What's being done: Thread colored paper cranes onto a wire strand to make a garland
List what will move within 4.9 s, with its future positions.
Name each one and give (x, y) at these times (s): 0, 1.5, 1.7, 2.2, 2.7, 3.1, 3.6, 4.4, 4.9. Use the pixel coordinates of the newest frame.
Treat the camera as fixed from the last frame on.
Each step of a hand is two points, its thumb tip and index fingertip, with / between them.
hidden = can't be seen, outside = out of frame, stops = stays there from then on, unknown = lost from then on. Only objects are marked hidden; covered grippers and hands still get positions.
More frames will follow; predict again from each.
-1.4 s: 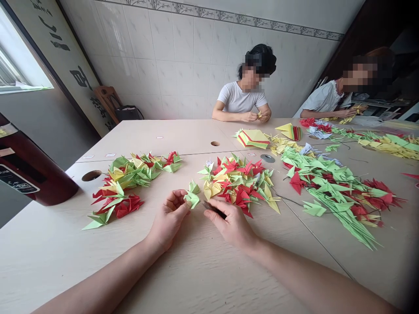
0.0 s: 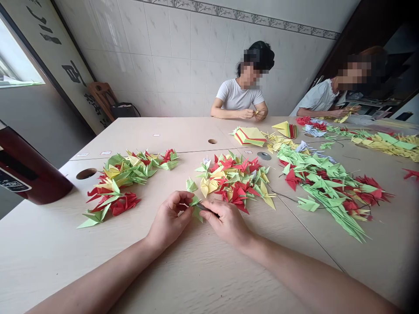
black thread snips: (209, 210) (212, 212) (227, 193) (210, 219) (208, 217) (212, 210) (215, 209) (211, 212) (208, 212)
green paper crane: (196, 209) (200, 208) (214, 180) hidden hidden hidden hidden hidden hidden
green paper crane: (170, 165) (170, 165) (170, 165) (170, 165) (170, 165) (171, 159) (197, 200) (197, 208) (194, 209)
left hand: (192, 206)/(193, 199) (198, 211)/(199, 210) (193, 205)/(191, 189) (192, 204)/(193, 198) (170, 166)/(167, 157) (170, 171)/(172, 170) (193, 205)/(193, 208) (199, 212)/(202, 208) (196, 211)/(194, 214)
right hand: (203, 210)/(200, 216) (204, 211)/(204, 212) (216, 196)/(219, 184) (201, 218)/(198, 219) (199, 219)/(196, 218) (202, 211)/(201, 210) (202, 210)/(201, 202) (202, 210)/(200, 208) (200, 214)/(199, 213)

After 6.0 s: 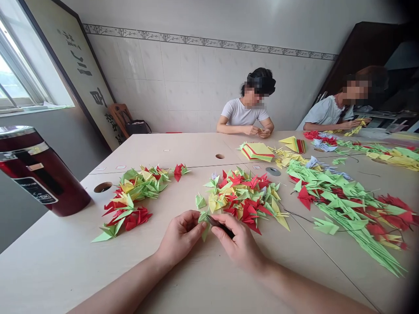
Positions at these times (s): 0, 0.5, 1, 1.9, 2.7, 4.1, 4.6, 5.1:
green paper crane: (205, 221) (205, 222) (193, 208) (200, 214) (201, 197) stops
red paper crane: (178, 172) (178, 172) (178, 172) (178, 172) (180, 168) (200, 215) (209, 231) (210, 225)
left hand: (208, 223)/(207, 223) (206, 222)/(208, 224) (193, 208)/(190, 211) (201, 216)/(200, 217) (185, 183)/(188, 171) (200, 214)/(197, 210) (210, 231)/(208, 208) (210, 227)/(212, 221)

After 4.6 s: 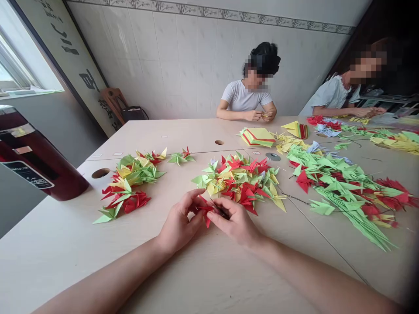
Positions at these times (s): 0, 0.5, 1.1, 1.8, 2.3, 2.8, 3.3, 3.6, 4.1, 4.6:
black thread snips: (221, 211) (225, 208) (221, 211) (224, 210) (227, 211) (229, 208) (265, 181) (241, 202) (231, 211) (219, 216)
red paper crane: (206, 211) (207, 206) (203, 202) (207, 204) (206, 206) (212, 214) (244, 174) hidden hidden hidden
green paper crane: (176, 159) (176, 159) (176, 159) (176, 159) (176, 159) (176, 159) (176, 159) (176, 159) (175, 154) (180, 177)
left hand: (207, 212)/(205, 191) (207, 209)/(210, 204) (206, 207)/(205, 206) (208, 211)/(209, 210) (206, 207)/(206, 211) (211, 213)/(207, 196) (190, 188)/(187, 182) (177, 160)/(173, 151) (176, 158)/(172, 149) (178, 178)/(179, 169)
right hand: (210, 212)/(207, 208) (213, 208)/(212, 206) (210, 211)/(206, 210) (213, 210)/(211, 205) (214, 209)/(211, 204) (215, 207)/(211, 205) (252, 175)/(252, 168) (233, 197)/(226, 193) (225, 210)/(216, 204) (213, 218)/(206, 213)

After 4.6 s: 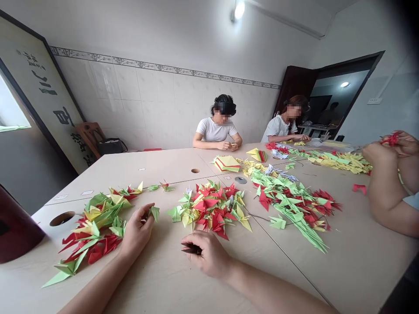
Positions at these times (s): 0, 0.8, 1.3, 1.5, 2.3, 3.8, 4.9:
black thread snips: (192, 249) (182, 243) (182, 247) (181, 245) (193, 243) (191, 249) (192, 249)
green paper crane: (154, 212) (169, 246) (170, 249) (170, 249) (177, 256) (175, 245) (174, 243)
left hand: (153, 213)/(154, 204) (166, 250)/(173, 244) (164, 251)/(176, 244) (166, 252)/(176, 245) (169, 250)/(178, 239) (176, 253)/(175, 256) (176, 251)/(177, 250)
right hand: (186, 252)/(179, 247) (185, 248)/(175, 239) (185, 249)/(176, 242) (185, 249)/(176, 244) (182, 246)/(191, 256) (186, 250)/(182, 248) (183, 252)/(182, 246)

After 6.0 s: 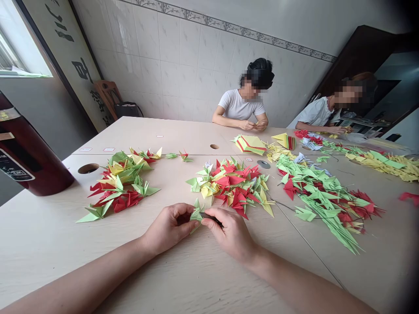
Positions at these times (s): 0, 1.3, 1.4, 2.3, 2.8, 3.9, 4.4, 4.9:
black thread snips: (212, 219) (212, 228) (210, 227) (244, 191) (234, 209) (223, 231) (218, 230) (223, 227)
green paper crane: (196, 214) (195, 219) (196, 219) (227, 185) (214, 206) stops
green paper crane: (145, 190) (145, 190) (145, 190) (153, 189) (182, 205) (205, 237) (200, 231) (194, 212)
left hand: (199, 222)/(195, 222) (195, 222)/(202, 213) (195, 224)/(203, 214) (148, 187)/(158, 179) (180, 201)/(187, 188) (201, 230)/(208, 218) (199, 226)/(207, 225) (196, 209)/(196, 214)
right hand: (205, 218)/(203, 216) (202, 229)/(198, 223) (203, 228)/(198, 225) (236, 188)/(235, 182) (227, 207)/(219, 200) (212, 228)/(208, 230) (205, 231)/(204, 219) (207, 228)/(207, 212)

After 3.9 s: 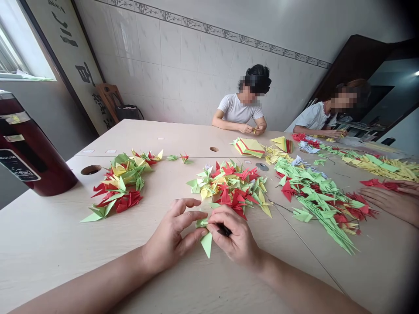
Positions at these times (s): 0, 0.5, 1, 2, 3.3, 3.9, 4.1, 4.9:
black thread snips: (223, 229) (218, 229) (223, 226) (217, 221) (213, 219) stops
green paper crane: (206, 235) (201, 229) (195, 211) (197, 211) (195, 210) (197, 217) (197, 219) (189, 201)
left hand: (202, 230)/(208, 218) (200, 225)/(207, 224) (197, 209)/(196, 213) (198, 212)/(194, 211) (194, 209)/(190, 209) (194, 217)/(195, 217) (195, 218)/(197, 219) (188, 204)/(191, 204)
right hand: (212, 227)/(208, 228) (205, 230)/(205, 219) (208, 228)/(208, 212) (210, 222)/(205, 214) (209, 221)/(203, 213) stops

